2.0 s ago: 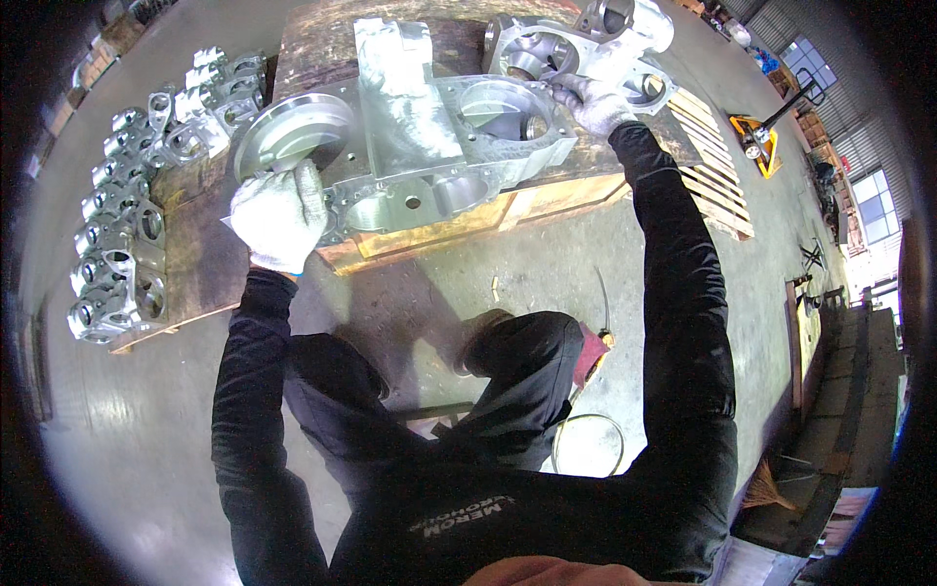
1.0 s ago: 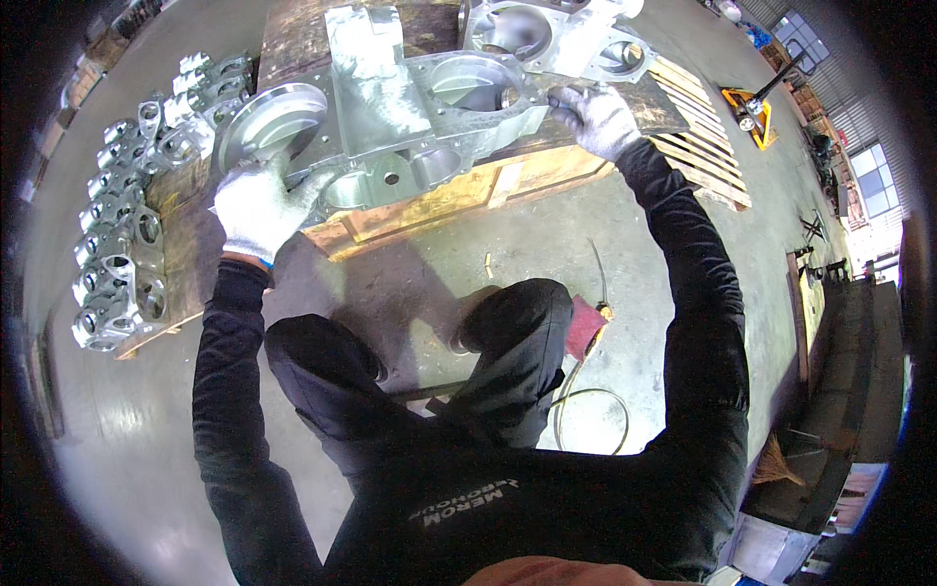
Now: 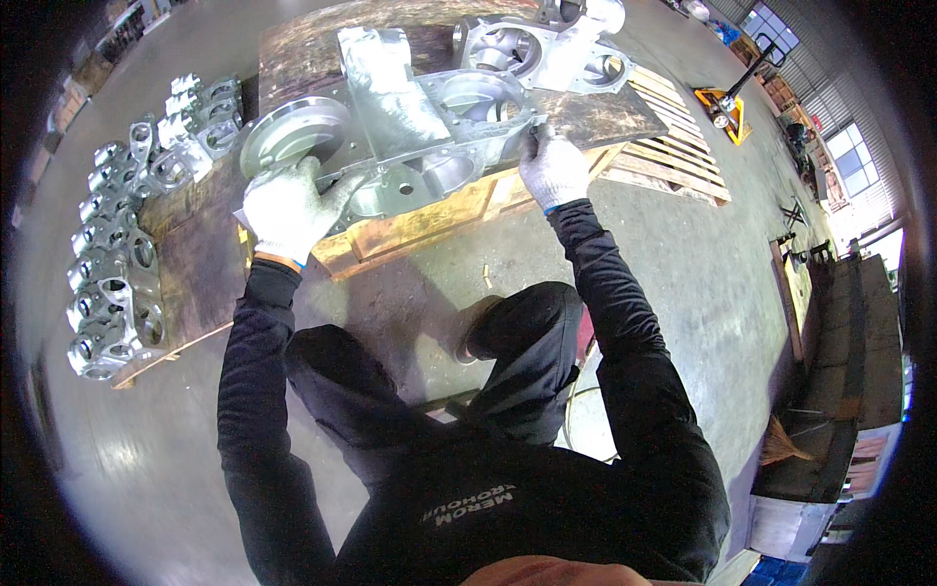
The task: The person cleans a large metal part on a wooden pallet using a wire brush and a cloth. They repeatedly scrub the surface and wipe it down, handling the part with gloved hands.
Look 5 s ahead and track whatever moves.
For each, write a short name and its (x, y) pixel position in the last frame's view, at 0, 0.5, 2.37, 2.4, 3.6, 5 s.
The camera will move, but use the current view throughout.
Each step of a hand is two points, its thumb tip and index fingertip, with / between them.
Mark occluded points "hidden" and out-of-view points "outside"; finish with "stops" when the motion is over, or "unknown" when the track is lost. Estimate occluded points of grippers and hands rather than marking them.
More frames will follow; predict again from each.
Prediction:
large cast metal housing: (392, 144) (391, 140) (386, 139) (384, 139) (358, 148) (380, 168)
small blue-black deburring hand tool: (533, 141) (514, 152) (458, 172) (456, 173) hidden hidden
left hand: (356, 178)/(313, 177) (363, 177)/(314, 178) (366, 178)/(318, 180) (367, 177)/(318, 180) (339, 164)/(325, 169) (350, 150)/(336, 152)
right hand: (529, 141)/(542, 137) (512, 151)/(525, 148) (450, 168)/(467, 157) (452, 167)/(467, 157) (254, 133)/(264, 115) (268, 167)/(263, 149)

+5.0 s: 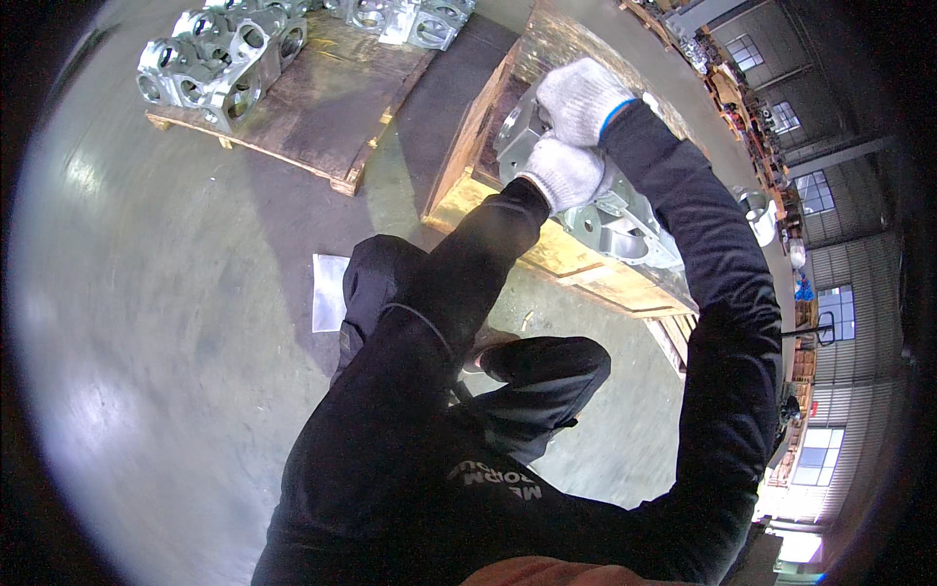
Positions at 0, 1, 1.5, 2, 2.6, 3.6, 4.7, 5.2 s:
large cast metal housing: (608, 205) (625, 187) (626, 196) (629, 197) (619, 195) (587, 179) (628, 210) (590, 172)
small blue-black deburring hand tool: hidden (661, 179) (699, 226) (686, 223) (682, 278) (685, 216) (675, 276) (671, 251)
left hand: (605, 175)/(589, 163) (593, 161)/(575, 160) (580, 158)/(567, 151) (587, 177)/(575, 156) (585, 188)/(568, 147) (520, 88)/(498, 82) (584, 121)/(574, 83) (446, 79)/(461, 90)
right hand: (557, 124)/(561, 108) (652, 174)/(660, 168) (693, 221)/(695, 208) (681, 226)/(681, 209) (677, 279)/(682, 267) (684, 208)/(676, 212) (684, 263)/(675, 262) (669, 241)/(678, 243)

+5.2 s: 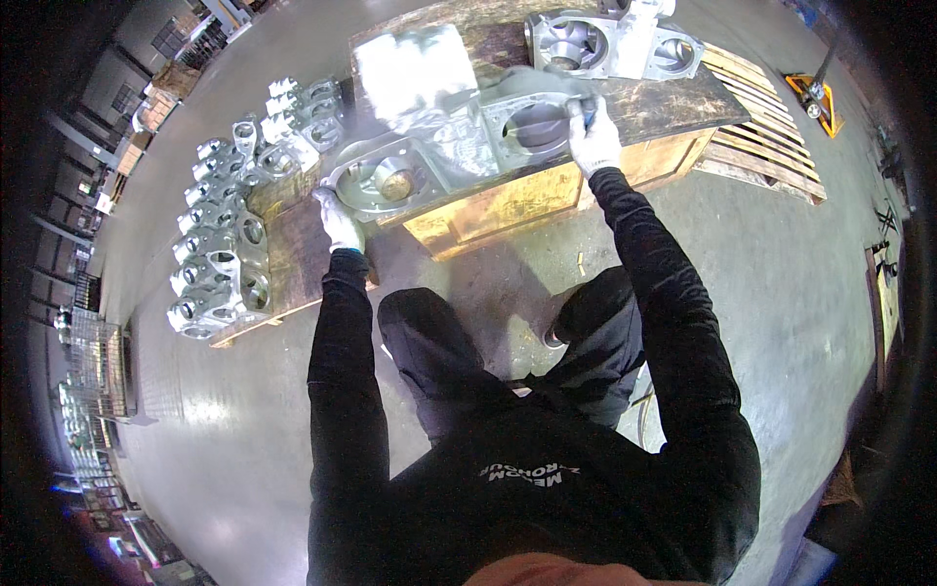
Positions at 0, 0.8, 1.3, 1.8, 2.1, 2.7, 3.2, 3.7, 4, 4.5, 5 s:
large cast metal housing: (454, 135) (463, 134) (464, 134) (467, 136) (467, 149) (456, 145) (480, 126) (447, 117) (440, 119) stops
small blue-black deburring hand tool: (589, 111) (555, 174) (511, 169) (555, 129) (601, 138) (549, 181) (612, 103) (577, 180) (566, 169) (549, 189) (547, 161)
left hand: (316, 189)/(339, 177) (414, 50)/(403, 42) (426, 48)/(416, 39) (430, 73)/(421, 63) (409, 74)/(406, 58) (376, 43)/(384, 21) (444, 39)/(418, 19) (360, 41)/(359, 20) (355, 24)/(338, 25) (345, 32)/(347, 27) (354, 33)/(354, 27)
right hand: (573, 107)/(591, 96) (551, 167)/(562, 170) (504, 161)/(512, 178) (545, 119)/(554, 135) (585, 124)/(588, 138) (540, 170)/(542, 177) (603, 93)/(599, 100) (563, 171)/(568, 161) (559, 170)/(569, 159) (546, 189)/(548, 181) (541, 167)/(548, 161)

